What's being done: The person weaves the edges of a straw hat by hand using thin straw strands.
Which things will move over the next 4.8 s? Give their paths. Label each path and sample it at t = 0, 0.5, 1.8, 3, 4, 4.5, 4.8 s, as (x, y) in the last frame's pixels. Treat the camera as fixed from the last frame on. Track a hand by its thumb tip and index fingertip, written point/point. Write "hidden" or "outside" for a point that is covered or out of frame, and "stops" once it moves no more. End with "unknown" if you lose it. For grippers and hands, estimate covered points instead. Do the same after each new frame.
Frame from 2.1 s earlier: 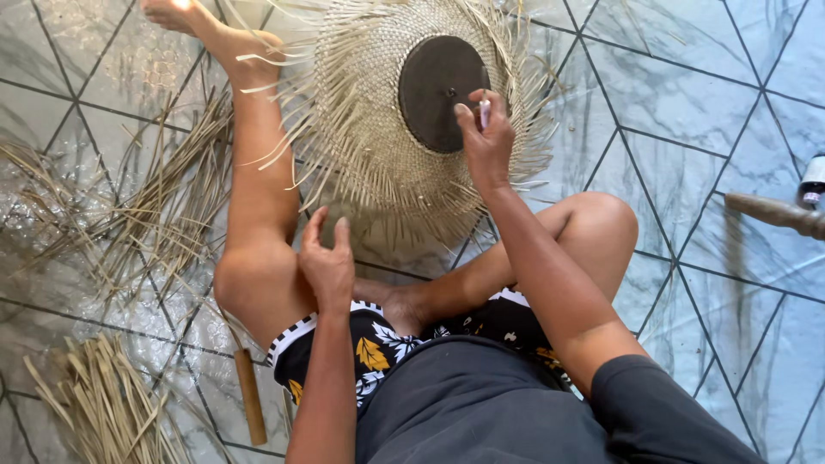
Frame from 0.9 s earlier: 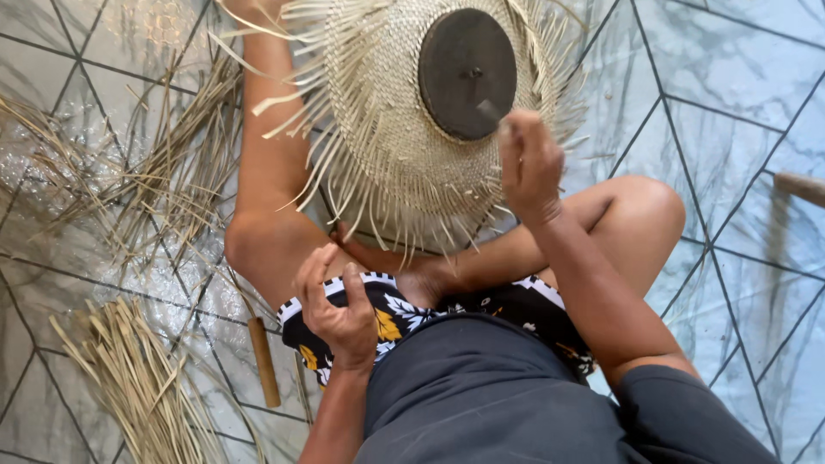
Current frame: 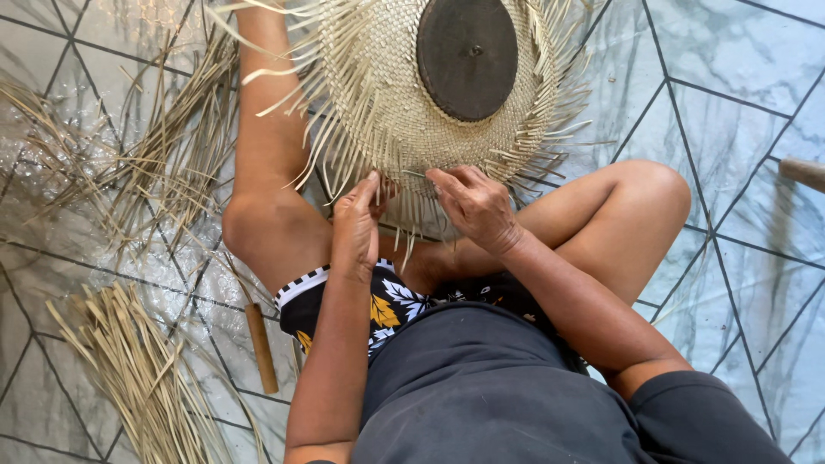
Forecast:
left hand: (376, 175)/(382, 175) (384, 166)/(386, 176) (393, 167)/(391, 182) (390, 173)/(388, 182) (387, 173)/(386, 182) (383, 178)/(385, 182) (388, 187)/(387, 178)

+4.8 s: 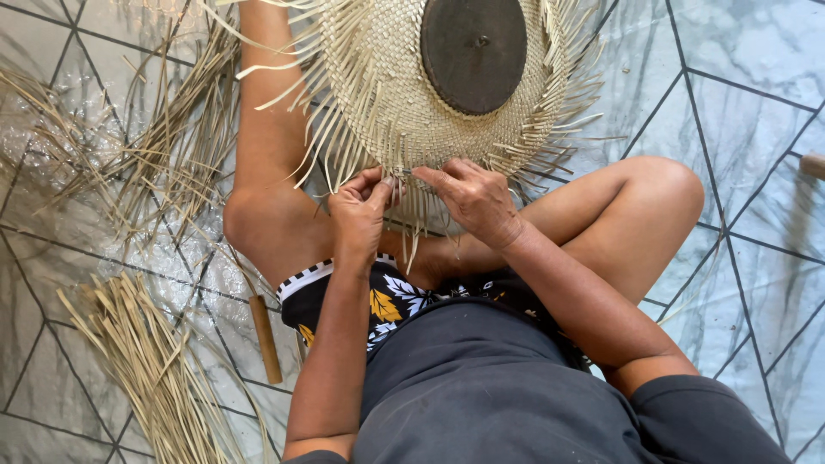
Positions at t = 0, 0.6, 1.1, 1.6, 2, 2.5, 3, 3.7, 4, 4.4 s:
right hand: (435, 181)/(418, 174) (430, 171)/(411, 164) (423, 172)/(406, 163) (419, 171)/(405, 160) stops

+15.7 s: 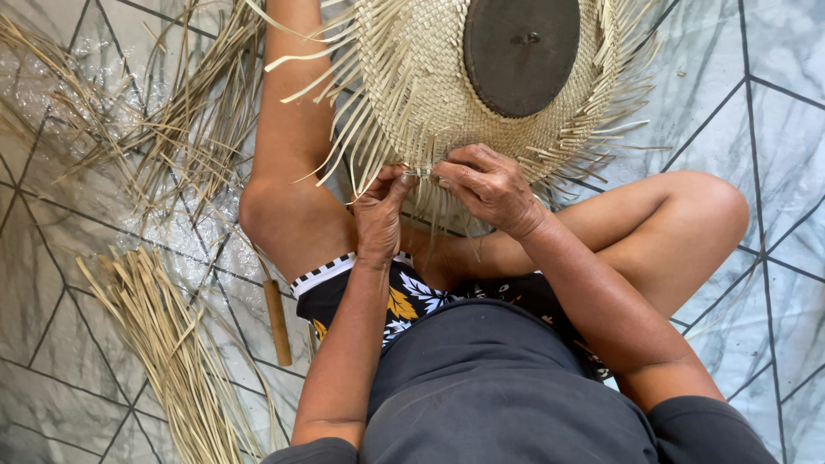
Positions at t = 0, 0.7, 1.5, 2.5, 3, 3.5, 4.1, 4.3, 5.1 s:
woven straw hat on a dark round mold: (496, 62) (498, 61) (497, 58) (497, 57) (501, 52) (496, 43) (484, 46) (494, 47) (496, 76)
small metal hook tool with pale handle: (434, 175) (437, 175) (437, 170) (452, 171) hidden hidden hidden hidden (460, 169)
left hand: (409, 174)/(403, 171) (414, 177)/(408, 174) (415, 165)/(413, 165) (419, 158)/(413, 171) (408, 159)/(405, 169) (417, 163)/(400, 171) (409, 168)/(398, 173) (416, 161)/(404, 167) (408, 159)/(409, 159)
right hand: (443, 178)/(435, 169) (440, 178)/(436, 167) (448, 173)/(440, 167) (460, 172)/(447, 160) (471, 178)/(458, 165) (469, 177)/(458, 166) (477, 176)/(468, 166) stops

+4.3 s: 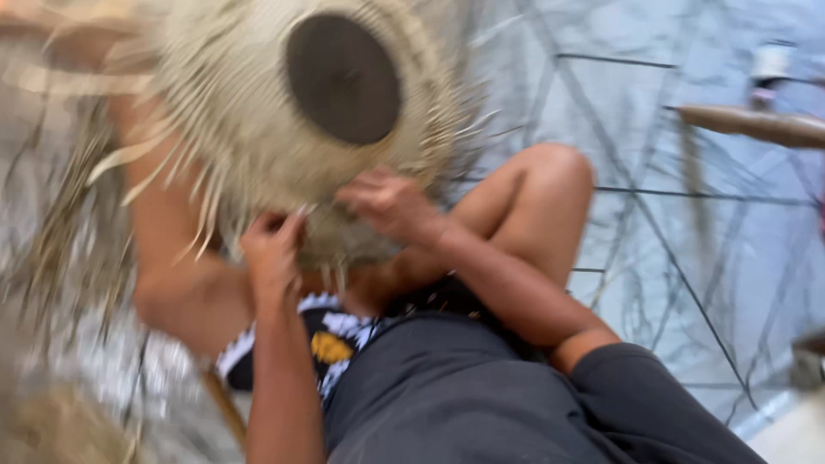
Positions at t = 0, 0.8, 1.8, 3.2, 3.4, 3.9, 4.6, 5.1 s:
woven straw hat on a dark round mold: (320, 93) (327, 116) (326, 112) (311, 90) (308, 90) (313, 92) (305, 86) (305, 86)
small metal hook tool with pale handle: hidden (327, 204) (339, 193) (318, 217) (337, 198) (458, 52) (432, 75) (431, 78)
left hand: (299, 209)/(290, 219) (287, 211)/(288, 211) (295, 210)/(290, 214) (289, 221)/(294, 216) (291, 219)/(300, 226) (301, 225)/(308, 232) (294, 226)/(316, 242) (301, 225)/(316, 246)
right hand: (350, 204)/(337, 196) (343, 204)/(332, 199) (348, 193)/(332, 186) (323, 220)/(325, 203) (333, 210)/(336, 186) (458, 64)/(458, 62) (433, 81)/(431, 72) (433, 86)/(432, 74)

